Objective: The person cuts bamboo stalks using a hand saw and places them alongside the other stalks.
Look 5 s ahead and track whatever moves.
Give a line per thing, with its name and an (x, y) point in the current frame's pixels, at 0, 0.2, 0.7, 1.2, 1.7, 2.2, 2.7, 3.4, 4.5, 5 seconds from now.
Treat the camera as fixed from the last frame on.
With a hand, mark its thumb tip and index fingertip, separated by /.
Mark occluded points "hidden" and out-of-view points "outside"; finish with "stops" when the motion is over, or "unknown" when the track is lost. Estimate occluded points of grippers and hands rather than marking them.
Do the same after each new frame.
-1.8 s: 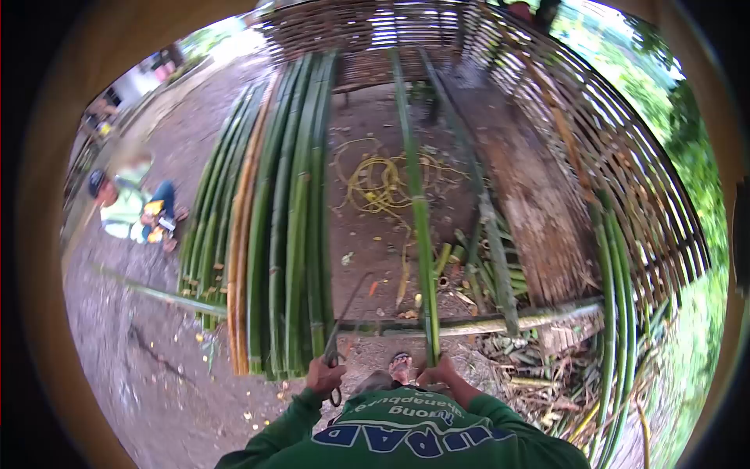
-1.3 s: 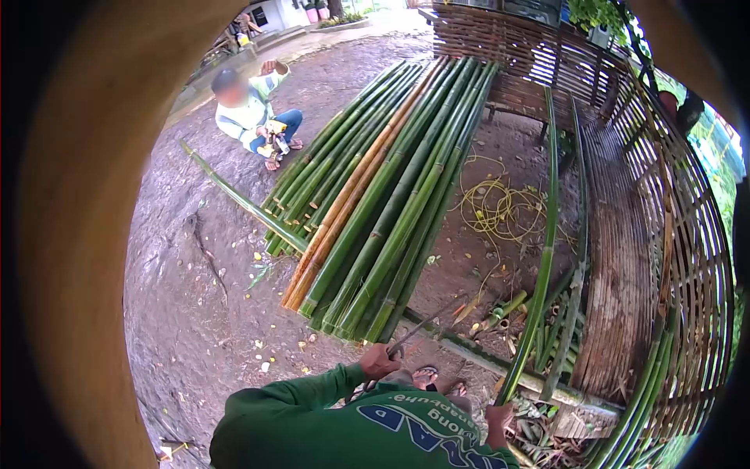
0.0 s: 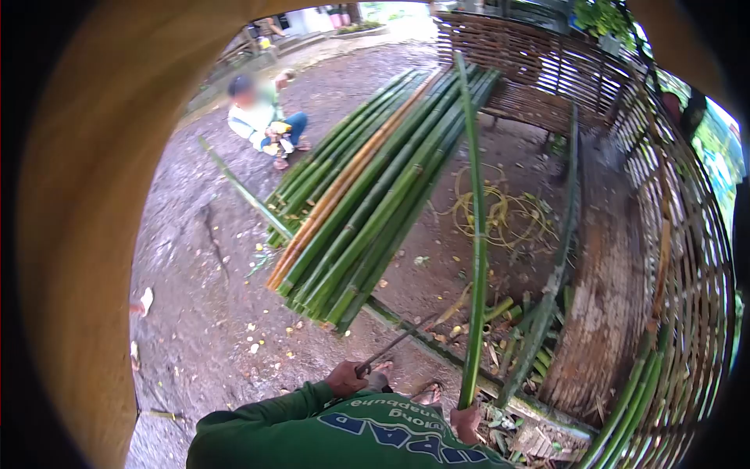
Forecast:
metal bow hand saw: (393, 344) (395, 339) (361, 324) (261, 299) (278, 289) (273, 279) (283, 304) (337, 322) (347, 334) (341, 335)
green bamboo pole: (479, 234) (482, 240) (460, 215) (354, 197) (332, 193) stops
left hand: (369, 382)/(356, 379) (369, 379)/(356, 377) (334, 367)/(323, 365) (254, 350)/(247, 352) (268, 331)/(265, 332) (265, 317)/(263, 317) (262, 347)/(259, 346) (302, 356)/(297, 354) (316, 360)/(314, 357) (311, 356)/(308, 354)
right hand: (457, 411)/(472, 405) (457, 411)/(473, 404) (429, 371)/(445, 368) (300, 310)/(311, 301) (462, 414)/(469, 418) (416, 408)/(424, 413) (439, 414)/(440, 411) (443, 395)/(444, 397) (445, 404)/(447, 404) (421, 394)/(427, 393)

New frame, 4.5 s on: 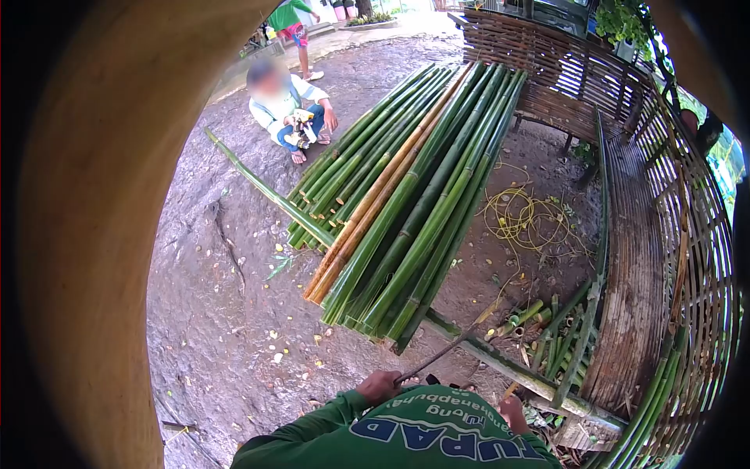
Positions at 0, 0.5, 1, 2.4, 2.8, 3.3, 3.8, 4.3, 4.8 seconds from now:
metal bow hand saw: (434, 358) (429, 360) (403, 359) (530, 378) (561, 372) (555, 371) (531, 345) (523, 325) (547, 317)
long thick green bamboo stalk: (647, 405) (647, 405) (647, 405) (647, 405) (652, 415) (627, 398) (612, 348) (607, 212) (582, 270)
left hand: (401, 389)/(396, 385) (395, 386)/(390, 383) (364, 384)/(359, 383) (498, 401)/(495, 394) (533, 398)/(527, 394) (528, 394)/(521, 390) (507, 372)/(500, 370) (494, 359)/(484, 355) (519, 341)/(511, 335)
right hand: (498, 410)/(498, 409) (488, 404)/(491, 402) (482, 423)/(487, 419) (584, 460)/(592, 459) (607, 462)/(619, 459) (573, 459)/(578, 459) (540, 449)/(550, 445) (614, 227)/(631, 221) (503, 462)/(526, 458)

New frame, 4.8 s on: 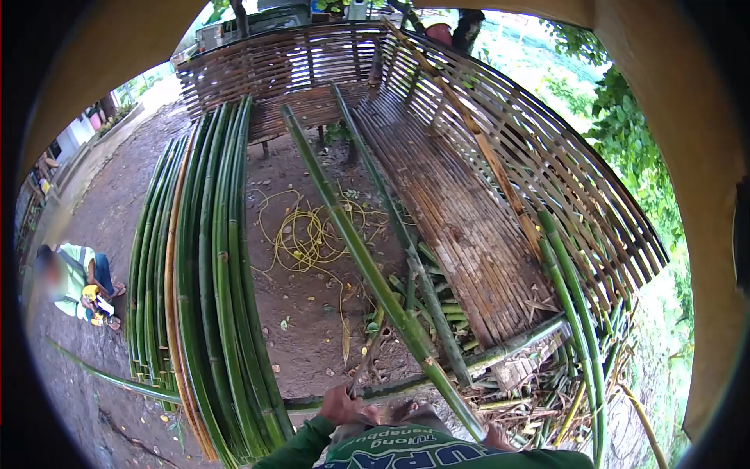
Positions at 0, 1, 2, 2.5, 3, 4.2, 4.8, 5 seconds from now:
metal bow hand saw: (369, 358) (403, 343) (407, 318) (405, 340) (451, 398) (467, 388) (467, 403) (464, 413)
long thick green bamboo stalk: (375, 279) (394, 306) (419, 301) (415, 286) (450, 330) (449, 333) (443, 323) (434, 329)
left hand: (361, 399)/(350, 398) (409, 359)/(398, 361) (409, 336)/(404, 337) (400, 377)/(386, 372) (406, 429)/(397, 428) (427, 412)/(423, 412) (429, 427)/(428, 425) (422, 439)/(421, 436)
right hand: (472, 446)/(489, 425) (494, 462)/(509, 445) (463, 458)/(470, 449) (452, 436)/(457, 431) (470, 433)/(473, 429) (466, 433)/(471, 427) (458, 421)/(460, 415) (452, 429)/(456, 420)

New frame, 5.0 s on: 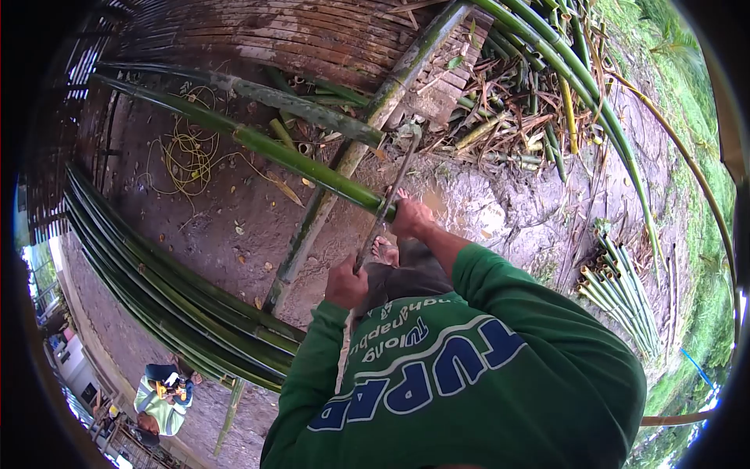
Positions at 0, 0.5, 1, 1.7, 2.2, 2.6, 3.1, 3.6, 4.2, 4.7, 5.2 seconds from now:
metal bow hand saw: (389, 199) (385, 211) (393, 208) (367, 264) (367, 266) (377, 250) (377, 259) (380, 220) (367, 258) (359, 277) (353, 269)
long thick green bamboo stalk: (260, 143) (263, 139) (260, 136) (253, 139) (253, 144) (254, 138) (253, 137) (246, 165) (251, 159) (247, 164) (242, 168)
left hand: (359, 270)/(355, 267) (358, 276)/(357, 269) (360, 270)/(360, 263) (339, 332)/(337, 325) (347, 335)/(341, 326) (357, 321)/(352, 311) (356, 325)/(352, 316) (368, 269)/(364, 262) (357, 318)/(353, 304) (346, 340)/(341, 331) (347, 329)/(342, 321)
right hand: (401, 222)/(404, 204) (394, 228)/(396, 220) (389, 226)/(391, 214) (386, 232)/(389, 217) (389, 231)/(393, 218) (386, 227)/(395, 202) (388, 228)/(397, 207) (379, 245)/(386, 235) (380, 232)/(386, 216) (377, 241)/(384, 218) (374, 233)/(381, 216)

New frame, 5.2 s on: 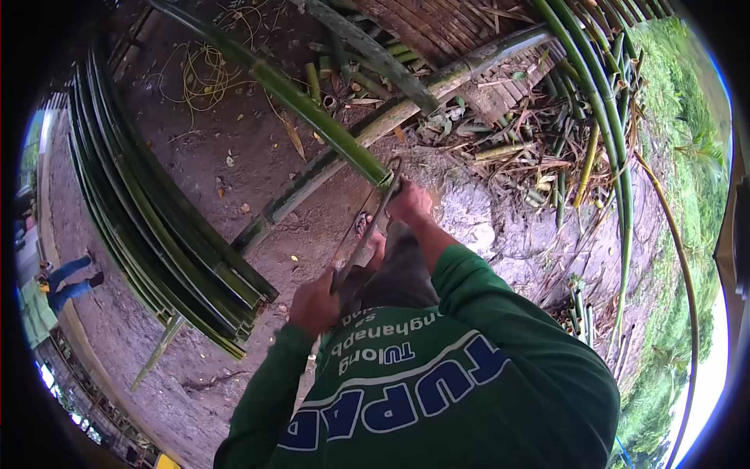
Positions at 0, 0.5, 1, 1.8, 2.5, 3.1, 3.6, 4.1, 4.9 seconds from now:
metal bow hand saw: (367, 223) (384, 194) (400, 168) (394, 189) (320, 287) (289, 298) (269, 286) (285, 291) (257, 275)
long thick green bamboo stalk: (275, 84) (271, 85) (269, 95) (265, 108) (224, 99) stops
slender yellow-green bamboo section: hidden hidden hidden (416, 207) (368, 52) (364, 112) (294, 67) (256, 48) (292, 55)
left hand: (337, 288)/(334, 278) (340, 259)/(344, 241) (365, 226)/(366, 210) (363, 255)/(362, 243) (302, 338)/(300, 338) (283, 366)/(281, 369) (279, 362)/(274, 367) (294, 356)/(288, 360) (272, 353)/(267, 360)
right hand: (391, 198)/(402, 185) (389, 194)/(400, 181) (395, 199)/(405, 181) (399, 199)/(408, 186) (314, 26)/outside (451, 228)/(459, 219) (419, 207)/(438, 173) (358, 141)/(367, 132) (437, 238)/(455, 231)

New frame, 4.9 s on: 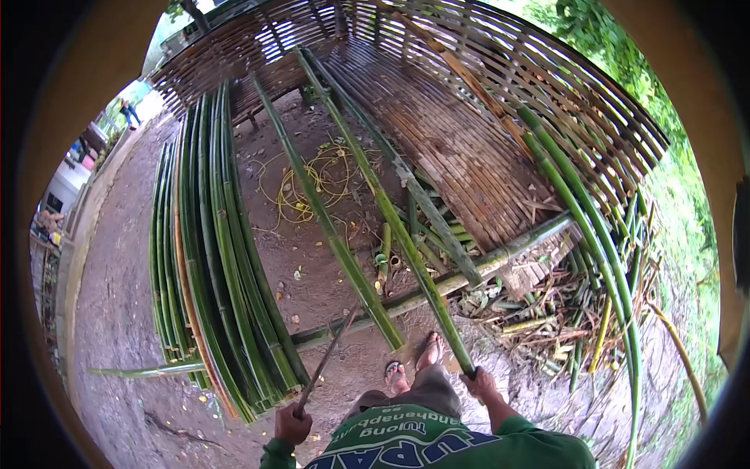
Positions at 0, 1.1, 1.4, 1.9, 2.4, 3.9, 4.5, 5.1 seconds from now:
metal bow hand saw: (326, 358) (449, 304) (451, 304) (450, 321) (466, 311) (448, 321) (469, 305) (468, 310)
slender yellow-green bamboo section: (393, 219) (442, 245) (442, 245) (436, 258) (440, 263) (443, 265) (440, 260) (442, 267)
left hand: (308, 416)/(300, 420) (408, 335)/(401, 334) (406, 334)/(401, 334) (405, 354)/(401, 355) (425, 338)/(424, 336) (406, 350)/(405, 347) (425, 333)/(424, 333) (432, 332)/(430, 331)
right hand: (461, 377)/(475, 375) (471, 296)/(473, 308) (473, 295)/(474, 309) (469, 328)/(470, 326) stops

